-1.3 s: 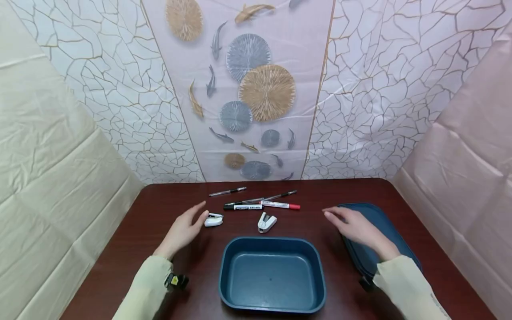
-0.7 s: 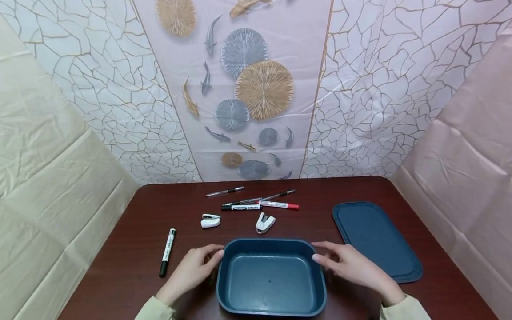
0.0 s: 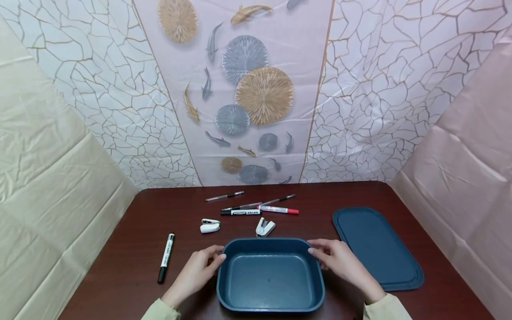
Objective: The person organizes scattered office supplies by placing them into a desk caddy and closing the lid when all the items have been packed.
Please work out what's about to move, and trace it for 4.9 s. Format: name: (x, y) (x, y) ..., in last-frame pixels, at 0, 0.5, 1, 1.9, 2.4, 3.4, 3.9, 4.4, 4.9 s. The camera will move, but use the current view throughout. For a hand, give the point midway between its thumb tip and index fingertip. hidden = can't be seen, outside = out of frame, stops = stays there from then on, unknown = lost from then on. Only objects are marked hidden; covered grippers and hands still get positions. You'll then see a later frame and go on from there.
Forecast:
white marker with black cap: (166, 258) (166, 258) (166, 258) (166, 257) (167, 251) (162, 220) (151, 187) (160, 170) (200, 172)
left hand: (233, 251) (218, 237) (178, 228) (177, 240) (180, 240) (178, 202) (167, 169) (177, 151) (219, 158)

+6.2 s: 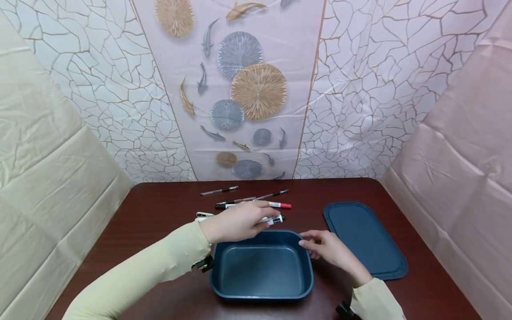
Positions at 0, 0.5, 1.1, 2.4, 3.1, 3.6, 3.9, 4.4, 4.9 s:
white marker with black cap: (256, 224) (259, 238) (261, 243) (269, 253) (266, 258) (264, 257) (262, 256) (263, 257) (263, 249)
left hand: (281, 221) (284, 236) (284, 240) (288, 252) (288, 256) (286, 256) (285, 256) (285, 255) (284, 251)

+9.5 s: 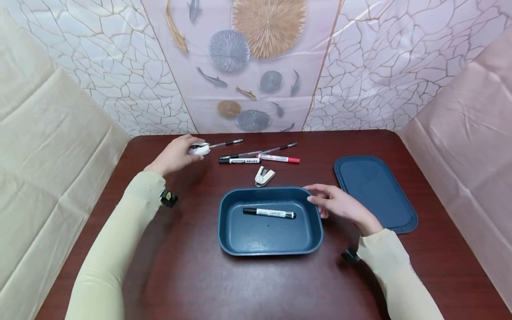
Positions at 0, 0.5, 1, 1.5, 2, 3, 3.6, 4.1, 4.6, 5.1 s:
small white stapler: (199, 149) (197, 132) (210, 125) (233, 117) (252, 133) (258, 181) (261, 200) (268, 219) (267, 225) (265, 229)
left hand: (209, 150) (209, 134) (221, 126) (245, 118) (264, 134) (269, 181) (272, 202) (279, 219) (278, 226) (276, 230)

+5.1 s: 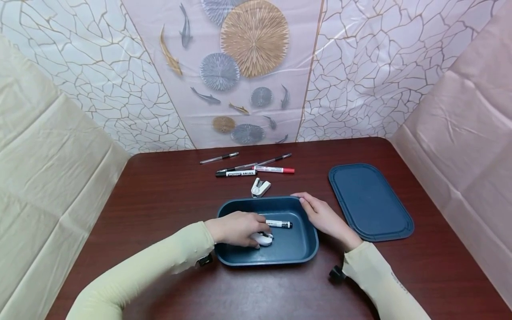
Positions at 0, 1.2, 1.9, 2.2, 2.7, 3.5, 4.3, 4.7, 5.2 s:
left hand: (271, 239) (269, 213) (245, 171) (237, 165) (236, 167) (242, 176) (243, 178) (242, 180) (243, 174)

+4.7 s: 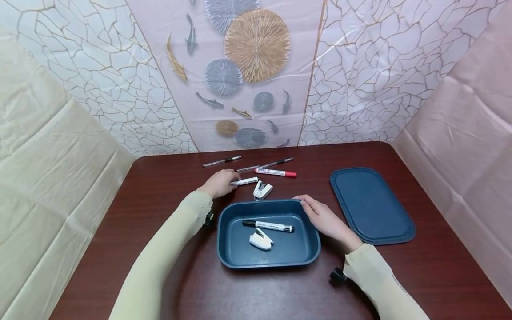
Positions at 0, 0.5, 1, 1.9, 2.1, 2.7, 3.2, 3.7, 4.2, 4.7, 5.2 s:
dark blue plastic caddy: (268, 234) (268, 234) (268, 234) (268, 234) (268, 234) (265, 231) (259, 225) stops
white marker with black cap: (240, 182) (240, 176) (242, 156) (277, 158) (284, 171) (283, 195) (271, 200) (274, 215) (278, 222) (281, 226) (277, 235)
left hand: (244, 183) (245, 177) (246, 157) (281, 160) (285, 171) (287, 196) (273, 203) (278, 218) (282, 226) (282, 231) (283, 232)
right hand: (300, 201) (300, 200) (301, 200) (302, 200) (301, 200) (303, 200) (296, 194) stops

